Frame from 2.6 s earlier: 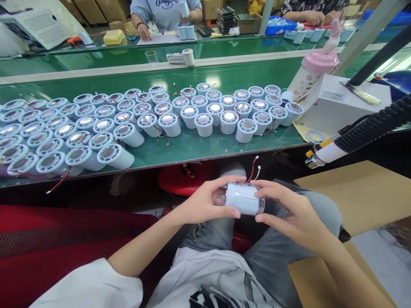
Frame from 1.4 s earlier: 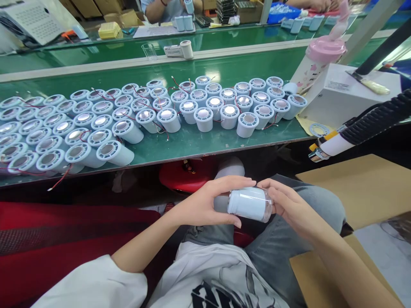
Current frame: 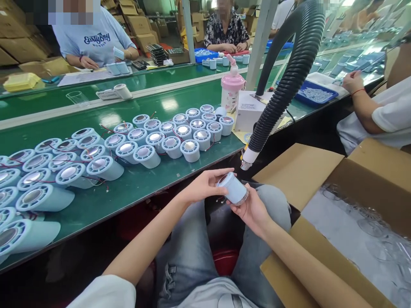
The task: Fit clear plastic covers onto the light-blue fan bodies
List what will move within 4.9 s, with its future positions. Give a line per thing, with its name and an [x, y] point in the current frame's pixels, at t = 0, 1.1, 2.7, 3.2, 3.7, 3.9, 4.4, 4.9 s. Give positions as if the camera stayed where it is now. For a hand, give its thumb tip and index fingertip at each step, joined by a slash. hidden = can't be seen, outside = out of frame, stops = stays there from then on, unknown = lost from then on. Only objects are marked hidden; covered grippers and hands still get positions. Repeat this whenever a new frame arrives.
light-blue fan body: [233, 188] [223, 221] [132, 111] stops
light-blue fan body: [147, 156] [147, 156] [147, 156] [119, 163] [170, 215] [192, 226] [213, 230] [218, 226]
clear plastic cover: [236, 192] [227, 222] [134, 113] stops
clear plastic cover: hidden hidden hidden hidden hidden [224, 223] [234, 220] [227, 226]
left hand: [231, 194]/[236, 171] [215, 258]/[219, 197] [137, 108]/[129, 104] [155, 168]/[142, 159] [163, 194]/[180, 208] [193, 196]/[205, 218] [220, 224]/[223, 223] [225, 250]/[227, 209]
right hand: [242, 182]/[233, 187] [233, 238]/[224, 205] unknown

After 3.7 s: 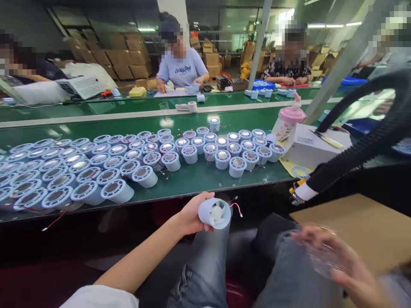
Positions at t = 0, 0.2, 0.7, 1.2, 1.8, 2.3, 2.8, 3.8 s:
light-blue fan body: [215, 213] [232, 232] [251, 245] [257, 244] [260, 243] [261, 249] stops
clear plastic cover: hidden [264, 244] [271, 247] [266, 249] [267, 247] [268, 252] stops
left hand: [213, 192]/[221, 211] [237, 205]/[242, 231] [259, 243]/[261, 244] [259, 273]/[267, 232] [260, 270]/[265, 222] [255, 283]/[271, 229] [253, 281]/[271, 231] [260, 276]/[268, 232]

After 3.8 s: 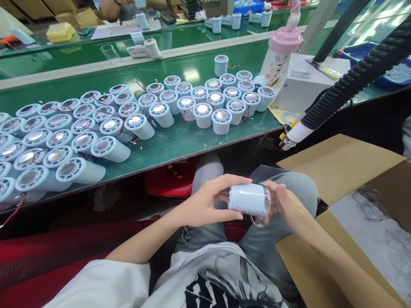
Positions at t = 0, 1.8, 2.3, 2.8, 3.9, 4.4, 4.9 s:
light-blue fan body: [247, 199] [166, 54] stops
light-blue fan body: [162, 115] [162, 115] [156, 127] [195, 175] [239, 193] [241, 190] [241, 196]
clear plastic cover: [253, 200] [166, 55] stops
left hand: [245, 222]/[252, 183] [169, 56]/[161, 53] [169, 131]/[167, 122] [196, 150]/[200, 164] [248, 219]/[251, 183] [245, 209]/[245, 175] [240, 222]/[249, 176]

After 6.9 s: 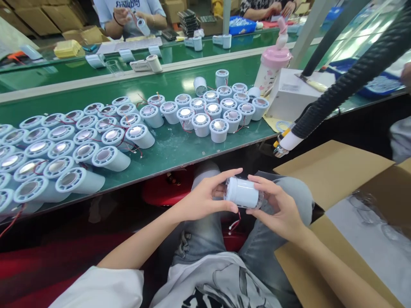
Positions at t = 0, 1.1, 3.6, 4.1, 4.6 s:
light-blue fan body: [242, 192] [247, 188] hidden [208, 58] [208, 58]
light-blue fan body: [200, 86] [200, 86] hidden [212, 19] [206, 177]
clear plastic cover: [247, 194] [250, 189] hidden [208, 61] [208, 61]
left hand: [241, 209]/[242, 169] [241, 205]/[257, 171] unknown
right hand: [248, 210]/[254, 188] [264, 192]/[251, 174] [339, 196]/[345, 195] unknown

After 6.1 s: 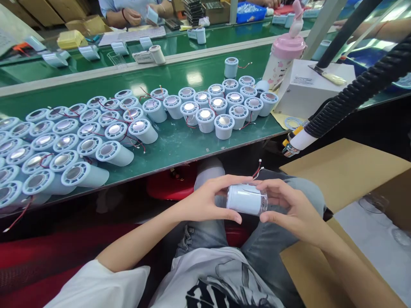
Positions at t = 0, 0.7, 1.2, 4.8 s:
light-blue fan body: [245, 199] [246, 202] [248, 205] [204, 62]
clear plastic cover: [251, 201] [252, 204] [255, 206] [204, 65]
left hand: [243, 227]/[254, 179] [240, 230]/[256, 186] [240, 234]/[258, 189] [164, 123]/[178, 133]
right hand: [257, 214]/[256, 192] [261, 195]/[256, 191] [262, 184]/[251, 205] unknown

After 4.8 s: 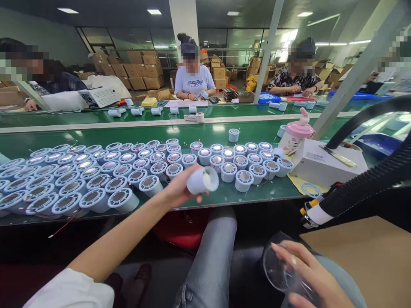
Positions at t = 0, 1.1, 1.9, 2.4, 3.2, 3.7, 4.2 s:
light-blue fan body: [202, 181] [257, 256] [264, 263] [268, 268] [269, 280] [282, 277] [298, 233]
clear plastic cover: hidden [281, 264] [273, 269] [275, 272] [277, 285] [290, 282] [304, 239]
left hand: [206, 172]/[211, 179] [270, 262]/[270, 254] [266, 290]/[268, 242] [266, 305]/[276, 246] outside/[279, 257] outside/[286, 246] [305, 235]/[302, 214]

